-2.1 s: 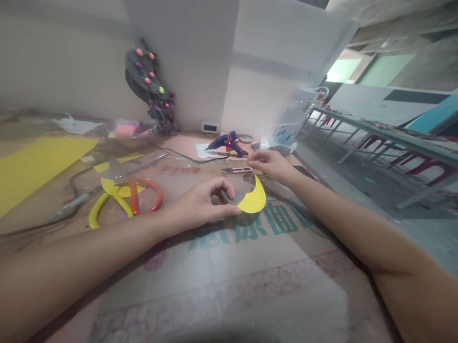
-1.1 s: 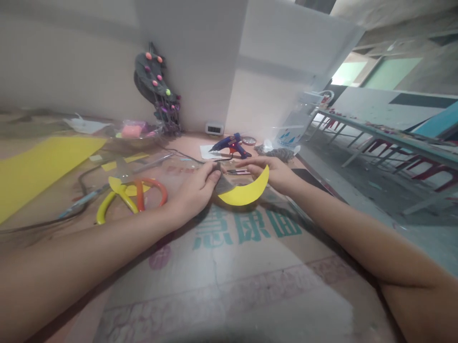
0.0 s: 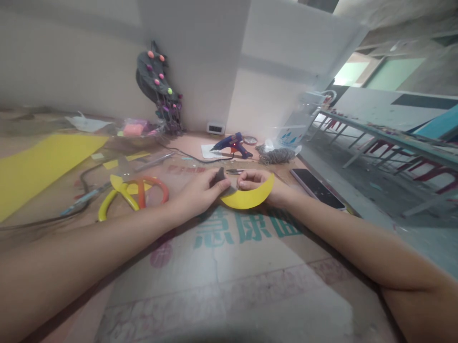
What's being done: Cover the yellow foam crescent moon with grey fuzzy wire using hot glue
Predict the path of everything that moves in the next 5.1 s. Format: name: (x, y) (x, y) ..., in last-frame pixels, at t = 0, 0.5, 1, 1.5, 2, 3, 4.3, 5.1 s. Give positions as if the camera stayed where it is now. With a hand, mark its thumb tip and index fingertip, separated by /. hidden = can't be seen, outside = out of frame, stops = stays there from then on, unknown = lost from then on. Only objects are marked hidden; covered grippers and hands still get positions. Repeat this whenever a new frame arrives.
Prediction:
yellow foam crescent moon partly wrapped in grey: (247, 199) (247, 199) (237, 182) (245, 174) (243, 177) (246, 184) (249, 189) (244, 173)
left hand: (231, 180)/(225, 188) (232, 179)/(229, 185) (224, 168)/(225, 167) (230, 183)/(228, 151) (228, 182)/(230, 167) (222, 176)/(229, 173) (231, 185)/(230, 183) (223, 170)/(223, 152)
right hand: (238, 183)/(239, 185) (239, 178)/(240, 179) (240, 174)/(242, 178) (250, 164)/(249, 171) (248, 167)/(246, 175) (239, 180)/(238, 176) (240, 173)/(241, 175) (240, 177)/(245, 189)

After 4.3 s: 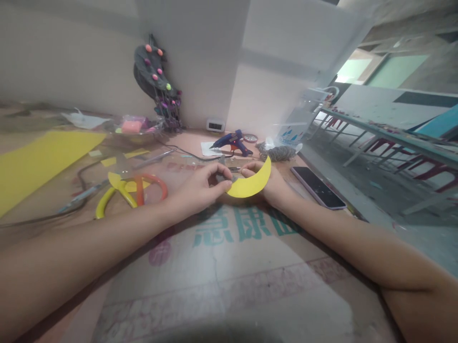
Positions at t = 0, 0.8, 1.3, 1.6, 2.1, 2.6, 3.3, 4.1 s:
yellow foam crescent moon partly wrapped in grey: (249, 187) (245, 171) (247, 174) (250, 176) (251, 168) (250, 171) (255, 166) (251, 169)
left hand: (231, 183)/(230, 180) (222, 167)/(223, 149) (230, 175)/(230, 182) (232, 177)/(231, 173) (223, 175)/(232, 172) (226, 174)/(223, 187) (223, 171)/(224, 178) (231, 182)/(235, 181)
right hand: (240, 171)/(241, 172) (240, 175)/(245, 187) (236, 180)/(243, 190) (234, 185)/(240, 191) (239, 175)/(246, 189) (237, 180)/(243, 189) (240, 172)/(248, 187) (236, 179)/(245, 193)

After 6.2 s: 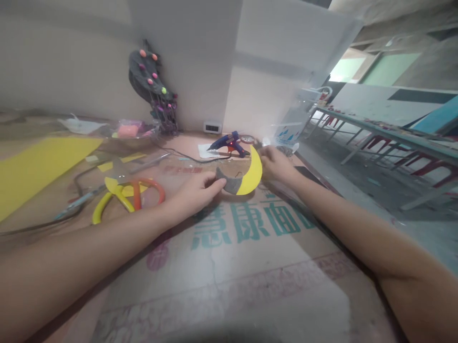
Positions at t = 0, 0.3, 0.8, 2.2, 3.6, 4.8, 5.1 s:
yellow foam crescent moon partly wrapped in grey: (247, 184) (242, 181) (242, 181) (241, 182) (242, 185) (245, 176) (231, 204)
pink thread snips: (249, 160) (263, 150) (238, 182) (238, 182) (239, 183) (241, 206) (241, 206)
left hand: (227, 181)/(218, 194) (224, 178)/(217, 192) (224, 177)/(217, 191) (225, 178)/(216, 192) (225, 179)/(219, 191) (226, 175)/(224, 179) (225, 173)/(226, 173)
right hand: (264, 150)/(259, 148) (270, 148)/(258, 143) (244, 184)/(235, 174) (243, 185)/(234, 174) (245, 188)/(234, 177) (241, 180)/(239, 179) (238, 196)/(233, 196)

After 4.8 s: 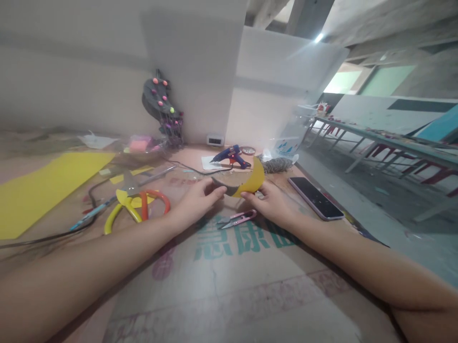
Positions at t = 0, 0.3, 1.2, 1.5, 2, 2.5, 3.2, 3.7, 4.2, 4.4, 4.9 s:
yellow foam crescent moon partly wrapped in grey: (245, 188) (233, 216) (227, 210) stops
blue hot glue gun: (230, 154) (230, 154) (230, 154) (230, 154) (230, 154) (230, 154) (230, 154) (230, 155) (234, 151) (241, 149) (273, 185)
right hand: (241, 192)/(240, 191) (239, 208)/(234, 208) (242, 189)/(237, 191) (240, 191)/(235, 194) (239, 192)/(235, 193) (246, 182)/(240, 180) (253, 170)/(251, 165) (235, 159)/(236, 155) (233, 158)/(236, 155) (236, 158)/(240, 162) (261, 190)/(257, 191)

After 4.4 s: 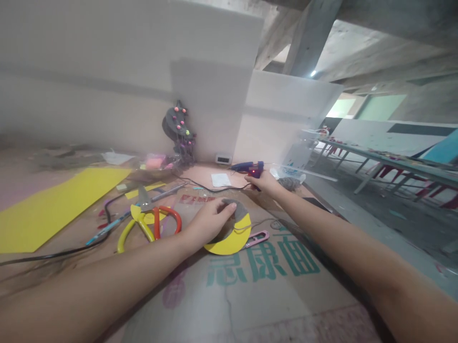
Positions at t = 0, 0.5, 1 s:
blue hot glue gun: (251, 169) (287, 206) (276, 224)
left hand: (237, 204)/(236, 212) (236, 203)/(235, 208) (230, 198)/(228, 205)
right hand: (245, 177)/(249, 180) (273, 210)/(269, 211) (267, 229)/(266, 233)

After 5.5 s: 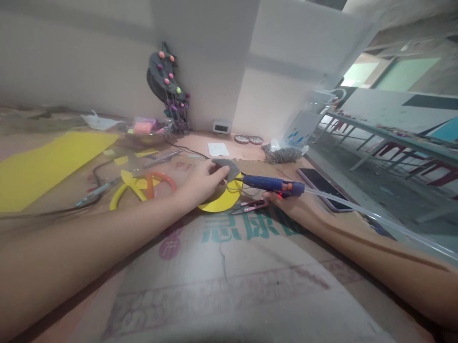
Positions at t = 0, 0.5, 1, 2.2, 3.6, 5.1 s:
blue hot glue gun: hidden hidden hidden (286, 165) (238, 140) (238, 141)

